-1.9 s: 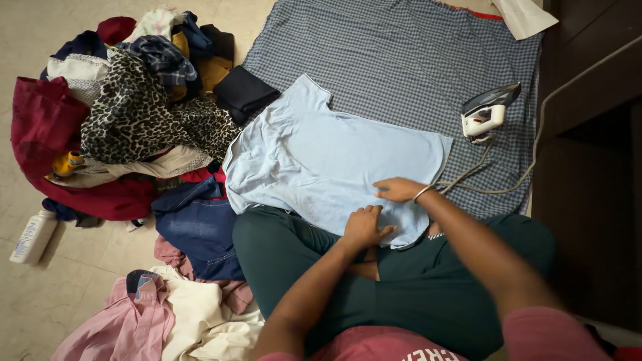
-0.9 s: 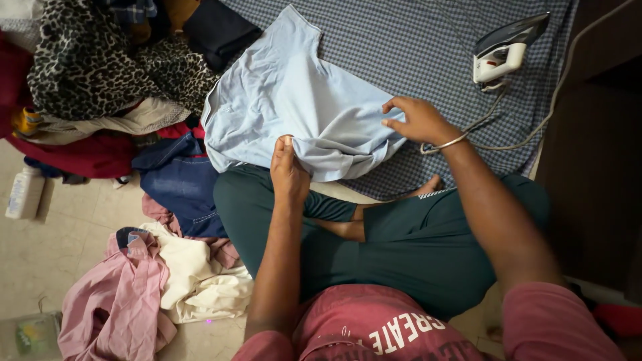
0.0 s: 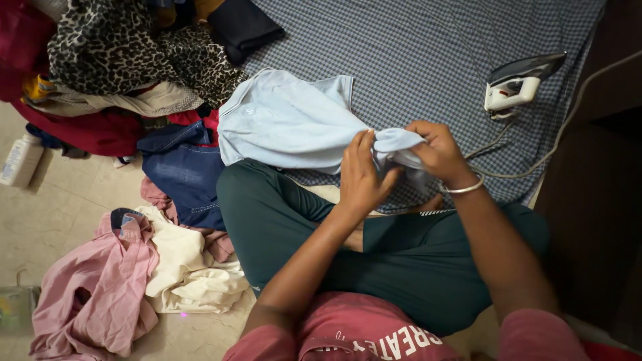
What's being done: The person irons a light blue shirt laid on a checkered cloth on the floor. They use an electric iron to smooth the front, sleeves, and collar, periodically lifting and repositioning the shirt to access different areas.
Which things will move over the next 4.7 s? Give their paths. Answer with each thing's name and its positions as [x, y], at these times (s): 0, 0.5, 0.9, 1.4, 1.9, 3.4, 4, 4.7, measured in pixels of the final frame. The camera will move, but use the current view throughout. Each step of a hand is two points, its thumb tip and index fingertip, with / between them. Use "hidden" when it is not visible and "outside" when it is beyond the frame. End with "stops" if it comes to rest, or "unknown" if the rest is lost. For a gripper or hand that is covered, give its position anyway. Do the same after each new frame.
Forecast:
light blue polo shirt: [306, 125] [378, 141] [382, 109] [425, 121] [427, 173] [403, 169] [398, 170] [364, 135]
left hand: [395, 169]/[371, 135] [284, 102]/[274, 87] [191, 66]/[174, 52] [178, 47]/[160, 27] [439, 198]/[443, 123] [378, 130]/[363, 112] [368, 139]/[369, 130] [262, 55]/[246, 58]
right hand: [406, 139]/[400, 140] [501, 155]/[494, 137] [579, 108]/[588, 100] outside [457, 149]/[470, 141] [446, 154]/[455, 156] [429, 162]/[440, 158] [462, 157]/[452, 144]

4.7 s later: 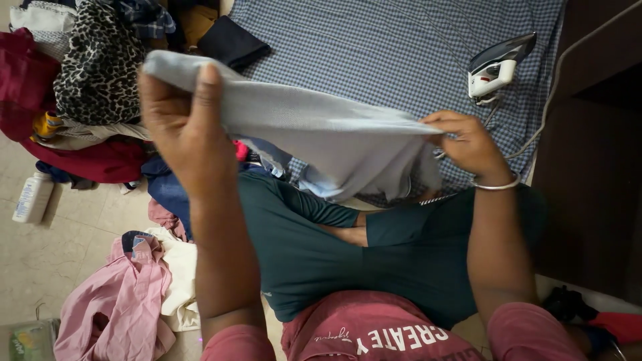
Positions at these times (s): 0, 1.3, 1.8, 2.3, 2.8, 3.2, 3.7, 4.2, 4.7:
light blue polo shirt: [326, 130] [326, 112] [330, 131] [332, 101] [334, 102] [336, 102] [373, 98] [369, 120] [370, 111]
left hand: [209, 70]/[197, 75] [76, 108]/[67, 110] [159, 68]/[141, 67] [260, 47]/[236, 28] [281, 164]/[267, 153] [264, 143]/[261, 144] [260, 140]/[255, 141] [259, 179]/[248, 176] [359, 172]/[359, 164]
right hand: [429, 139]/[418, 129] [588, 133]/[577, 116] [547, 71]/[541, 71] [422, 36]/[433, 36] [369, 204]/[366, 178] [387, 169]/[379, 162] [506, 132]/[515, 132] [531, 145]/[527, 141] [535, 132]/[532, 126]

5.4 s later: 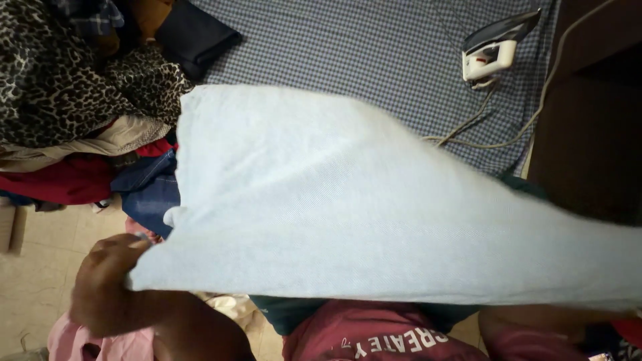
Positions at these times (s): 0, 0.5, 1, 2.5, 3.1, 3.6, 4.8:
light blue polo shirt: [341, 206] [336, 66] outside [315, 87] [313, 86] [313, 86] [312, 78]
left hand: [157, 222]/[135, 218] [131, 20]/[122, 20] [161, 22]/[158, 29] [225, 111]/[215, 111] [222, 112]/[215, 112] [215, 111]/[209, 116] [256, 114]/[238, 91]
right hand: [584, 165]/[586, 159] outside [571, 5]/outside [428, 99]/[453, 81] [420, 104]/[443, 99] [426, 104]/[443, 103] [402, 44]/[412, 40]

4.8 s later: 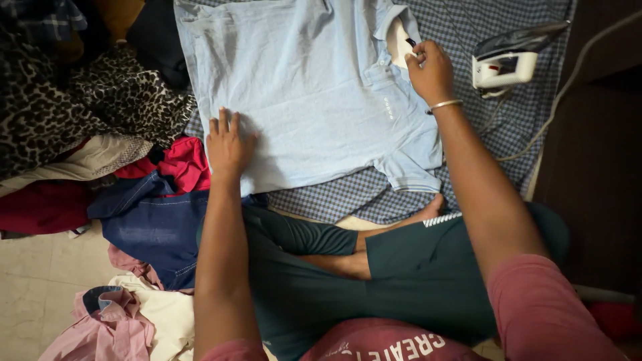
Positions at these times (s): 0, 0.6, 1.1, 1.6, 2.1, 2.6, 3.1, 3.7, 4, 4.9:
light blue polo shirt: [311, 95] [312, 93] [305, 93] [306, 92] [306, 89] [303, 87] [317, 83] [327, 89] [335, 92] [342, 101]
left hand: [253, 135]/[232, 112] [256, 132]/[227, 106] [255, 134]/[228, 110] [257, 134]/[230, 110] [258, 134]/[230, 111] [254, 133]/[226, 108] [298, 139]/[280, 111] [271, 142]/[240, 124] [266, 179]/[242, 156] [257, 179]/[254, 174]
right hand: [406, 56]/[416, 52] [431, 21]/[425, 32] [424, 67]/[438, 60] [409, 71]/[418, 55] [407, 64]/[405, 58] [402, 58]/[418, 34] [335, 129]/[340, 102] [419, 109]/[443, 89] [440, 134]/[451, 110] [442, 191]/[441, 181]

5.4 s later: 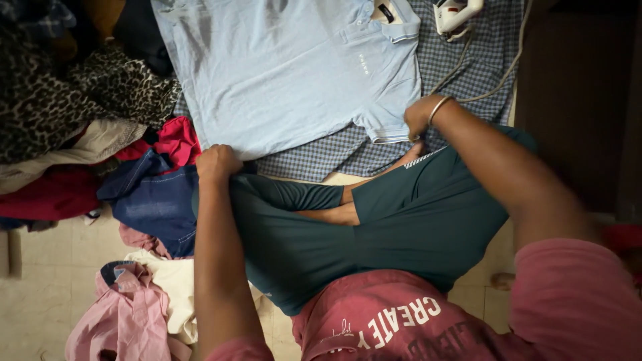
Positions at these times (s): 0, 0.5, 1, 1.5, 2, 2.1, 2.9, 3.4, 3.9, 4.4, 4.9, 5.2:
light blue polo shirt: [291, 65] [292, 64] [285, 60] [282, 61] [276, 65] [275, 65] [282, 58] [274, 60] [269, 60] [276, 65] [276, 61] [268, 50]
white and black electric iron: [457, 14] [453, 12] [470, 9] [354, 85] [365, 54] [364, 54] [343, 69] [328, 94] [317, 69] [336, 106] [332, 81] [317, 95]
left hand: [231, 157]/[226, 154] [232, 145]/[232, 145] [229, 141]/[226, 138] [235, 143]/[230, 143] [234, 144]/[229, 144] [234, 143]/[229, 143] [235, 142]/[228, 139] [234, 142]/[227, 138] [237, 143]/[229, 138] [241, 144]/[233, 137] [239, 145]/[232, 138] [234, 138]/[225, 130]
right hand: [412, 133]/[417, 125] [449, 13]/[468, 10] outside [341, 97]/[340, 84] [343, 44]/[361, 31] [342, 44]/[360, 30] [319, 60]/[335, 48] [308, 97]/[319, 81] [291, 64]/[308, 51] [317, 130]/[324, 109] [302, 77]/[323, 65] [295, 107]/[306, 88]

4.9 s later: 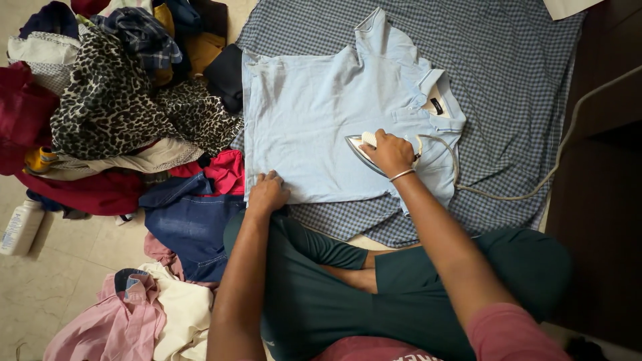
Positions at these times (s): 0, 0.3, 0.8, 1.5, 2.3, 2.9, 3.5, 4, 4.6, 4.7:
white and black electric iron: [379, 154] [363, 163] [352, 141] [337, 171] [394, 142] [427, 142] [442, 148] [438, 154] [403, 164] [391, 164]
right hand: [360, 147]/[380, 141] [349, 169]/[362, 157] [336, 133]/[355, 127] [324, 179]/[338, 164] [379, 135]/[398, 128] [413, 134]/[435, 126] [431, 151]/[444, 139] [429, 165]/[441, 146] [385, 176]/[404, 160] [373, 177]/[391, 160]

